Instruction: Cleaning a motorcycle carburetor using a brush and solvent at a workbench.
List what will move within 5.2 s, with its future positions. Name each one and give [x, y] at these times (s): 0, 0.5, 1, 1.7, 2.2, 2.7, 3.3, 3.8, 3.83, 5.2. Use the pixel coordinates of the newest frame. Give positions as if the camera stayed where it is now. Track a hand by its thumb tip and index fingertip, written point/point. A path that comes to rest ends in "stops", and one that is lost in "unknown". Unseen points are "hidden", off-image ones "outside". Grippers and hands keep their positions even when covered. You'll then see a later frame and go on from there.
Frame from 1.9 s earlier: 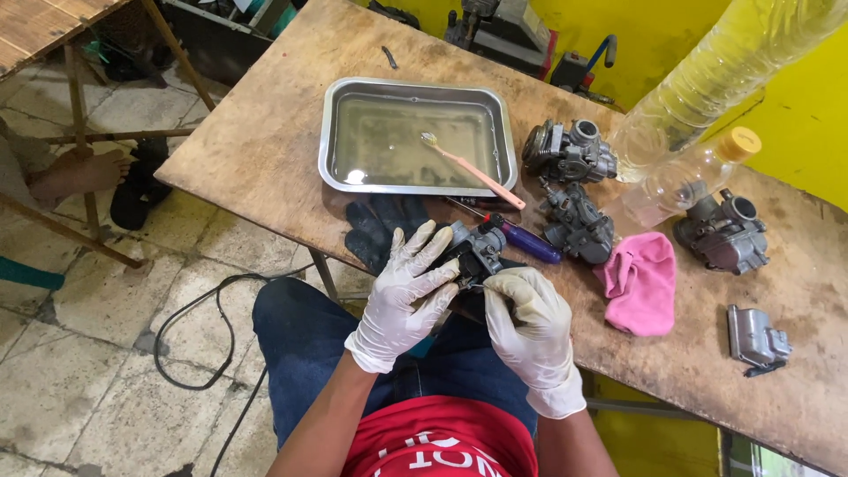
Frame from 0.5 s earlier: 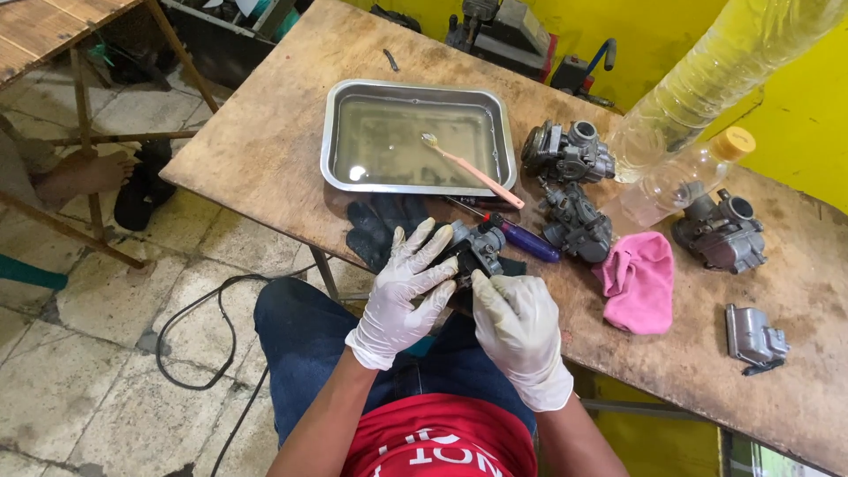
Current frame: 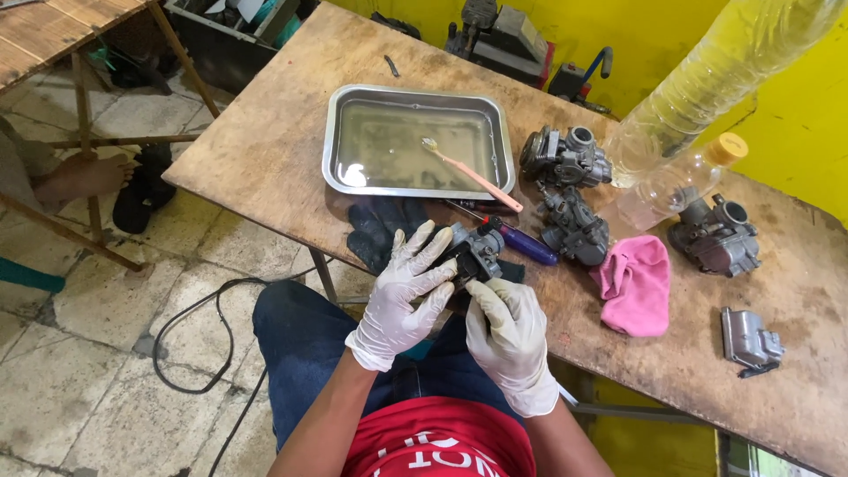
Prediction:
open grey carburetor body: [473, 254] [472, 255] [473, 255] [475, 256] [469, 256] [483, 245] [486, 248] stops
left hand: [454, 285]/[464, 265] [455, 284]/[463, 265] [458, 287]/[464, 265] [455, 282]/[465, 268] [435, 279]/[443, 239] [467, 311]/[447, 228] [497, 297]/[461, 205] [510, 297]/[467, 202] [511, 296]/[467, 203] [497, 294]/[471, 209]
right hand: [480, 292]/[473, 284] [465, 296]/[469, 282] [464, 294]/[471, 284] [461, 294]/[471, 285] [460, 286]/[472, 277] [493, 261]/[514, 251] [489, 265]/[514, 253] [515, 266]/[522, 238] [519, 266]/[529, 234] [491, 290]/[531, 219]

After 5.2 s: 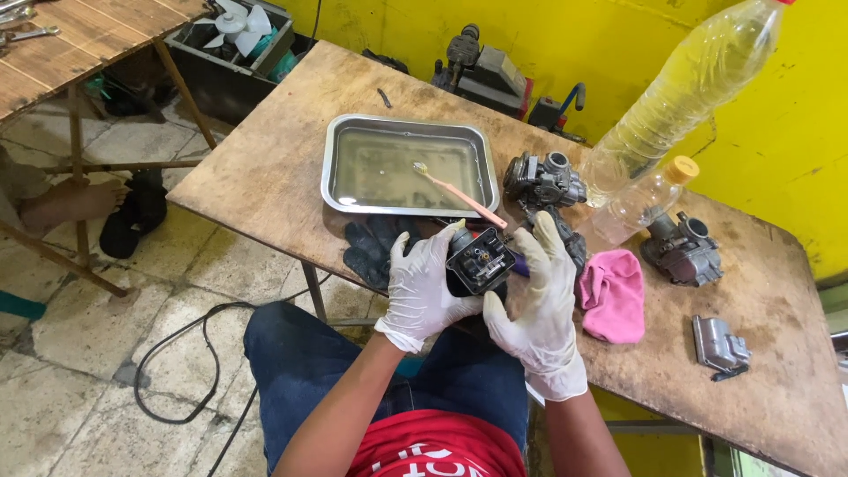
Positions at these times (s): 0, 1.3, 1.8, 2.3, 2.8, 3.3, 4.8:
open grey carburetor body: [480, 260] [476, 257] [476, 256] [497, 214] [464, 132] [488, 202] [474, 275]
left hand: [487, 304]/[462, 225] [468, 298]/[459, 221] [472, 305]/[456, 227] [471, 283]/[413, 205] [461, 280]/[410, 214] [452, 268]/[398, 208] [481, 312]/[465, 239]
right hand: [482, 298]/[517, 232] [468, 279]/[458, 249] [470, 272]/[457, 253] [507, 218]/[525, 197] [479, 128]/[464, 132] [497, 191]/[518, 155] [468, 313]/[493, 279]

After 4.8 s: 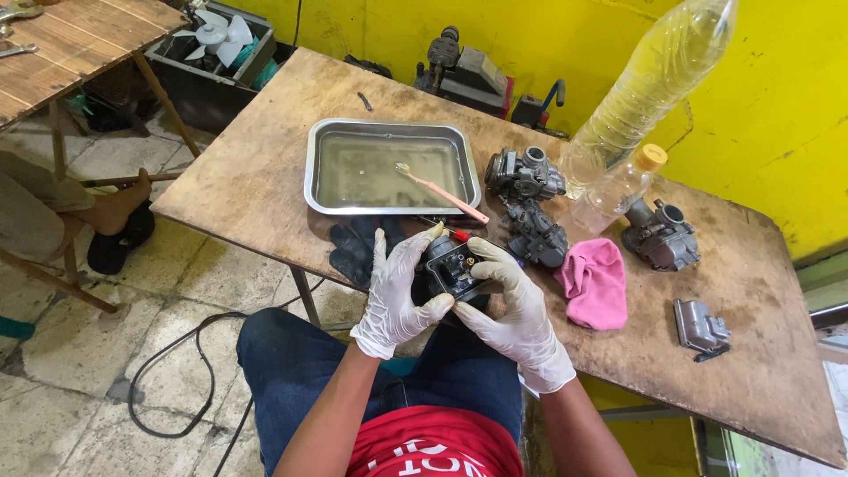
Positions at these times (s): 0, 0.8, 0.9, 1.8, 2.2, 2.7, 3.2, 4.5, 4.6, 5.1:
silver float bowl cover: [700, 326] [700, 326] [700, 326] [700, 326] [700, 326] [700, 326] [700, 326] [700, 326] [695, 325] [671, 315]
left hand: [461, 303]/[443, 234] [460, 297]/[442, 233] [457, 292]/[440, 228] [448, 261]/[434, 224] [448, 260]/[435, 226] [450, 266]/[439, 226] [468, 297]/[439, 232] [468, 297]/[430, 262] stops
right hand: [449, 305]/[472, 271] [444, 300]/[472, 252] [447, 296]/[478, 239] [437, 279]/[478, 209] [439, 278]/[478, 212] [445, 283]/[468, 227] [449, 288]/[474, 231] [745, 308]/[748, 316] [700, 306]/[743, 360] [653, 323]/[685, 284]

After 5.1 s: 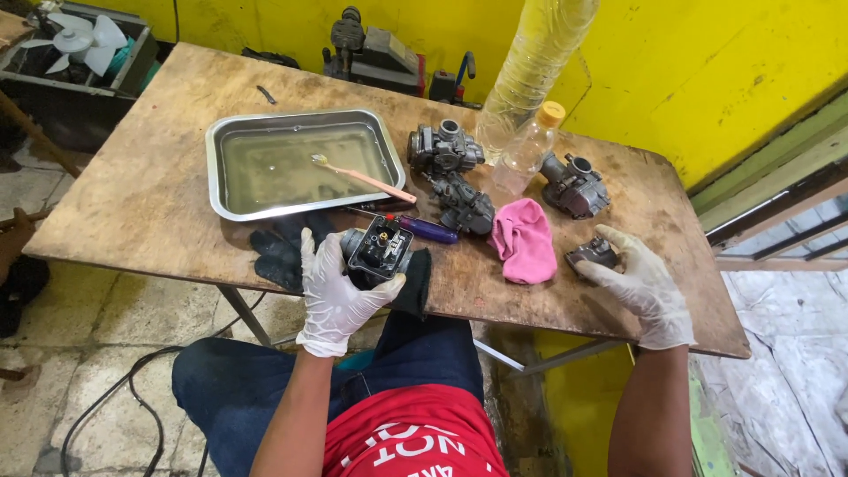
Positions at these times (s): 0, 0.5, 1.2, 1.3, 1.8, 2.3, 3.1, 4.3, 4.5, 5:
silver float bowl cover: [592, 256] [511, 250] [382, 239] [380, 240] [417, 205] [405, 219] [411, 209] [418, 239] stops
right hand: [577, 266]/[599, 226] [506, 279]/[529, 214] [406, 273]/[416, 191] [408, 271]/[418, 193] [471, 193]/[464, 177] [437, 216]/[439, 185] [452, 201]/[452, 168] [468, 224]/[452, 196] [473, 220]/[451, 194] [428, 271]/[448, 196]

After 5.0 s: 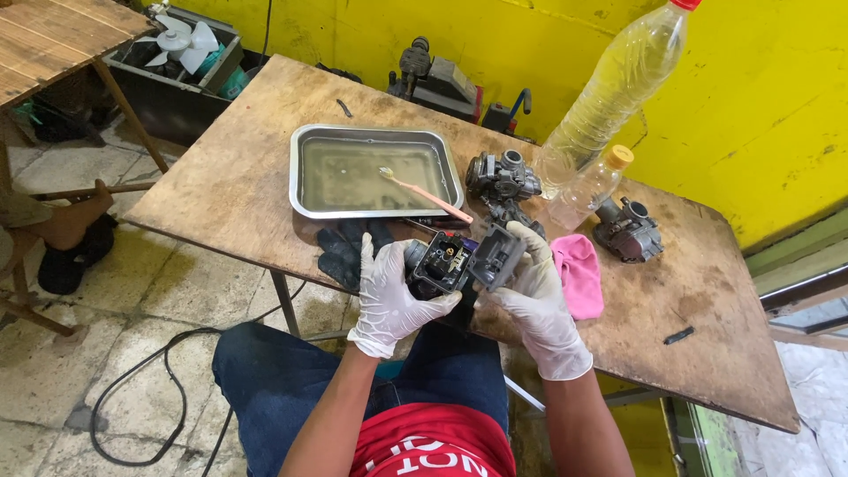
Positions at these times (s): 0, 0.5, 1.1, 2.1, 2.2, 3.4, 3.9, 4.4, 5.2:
silver float bowl cover: [496, 257] [506, 246] [483, 248] [448, 261] stops
purple and red handled screwdriver: [470, 246] [470, 246] [470, 246] [470, 246] [470, 246] [477, 250] [507, 266] [510, 260] [504, 225]
right hand: [488, 291]/[515, 223] [494, 282]/[522, 215] [470, 270]/[486, 206] [442, 278]/[452, 209] [470, 263]/[478, 194] [481, 267]/[476, 244] [511, 287]/[517, 269] [508, 282]/[515, 262] [490, 239]/[503, 207]

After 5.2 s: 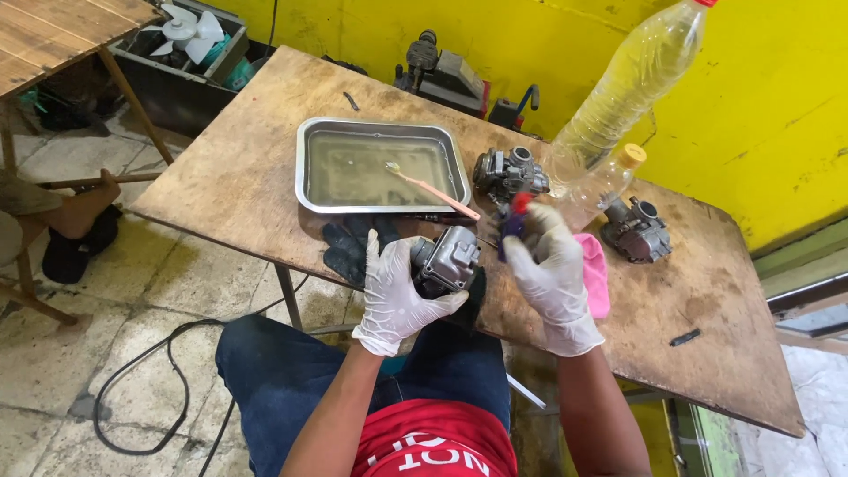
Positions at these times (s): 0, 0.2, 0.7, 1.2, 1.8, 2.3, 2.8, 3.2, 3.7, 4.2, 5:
open grey carburetor body: [435, 269] [436, 271] [436, 270] [433, 267] [442, 260] [440, 258] [448, 259] stops
silver float bowl cover: [454, 256] [454, 256] [455, 258] [454, 257] [466, 246] [461, 253] [471, 257] stops
purple and red handled screwdriver: [514, 221] [496, 260] [489, 273] [489, 273] [489, 273] [489, 273] hidden hidden hidden hidden hidden
left hand: [463, 298]/[429, 257] [464, 293]/[433, 254] [466, 296]/[432, 255] [459, 296]/[426, 251] [458, 300]/[430, 243] [445, 299]/[409, 210] [388, 253]/[376, 204] [393, 187]/[401, 157] [403, 196]/[404, 175] [402, 196]/[403, 183] [396, 193]/[403, 175]
right hand: [499, 236]/[513, 204] [497, 276]/[493, 248] [494, 255]/[487, 237] [466, 220]/[447, 211] [448, 278]/[455, 212] [448, 291]/[451, 220] [458, 293]/[459, 228] [453, 300]/[453, 234] [454, 296]/[453, 232] [453, 295]/[453, 231] [456, 290]/[457, 224]

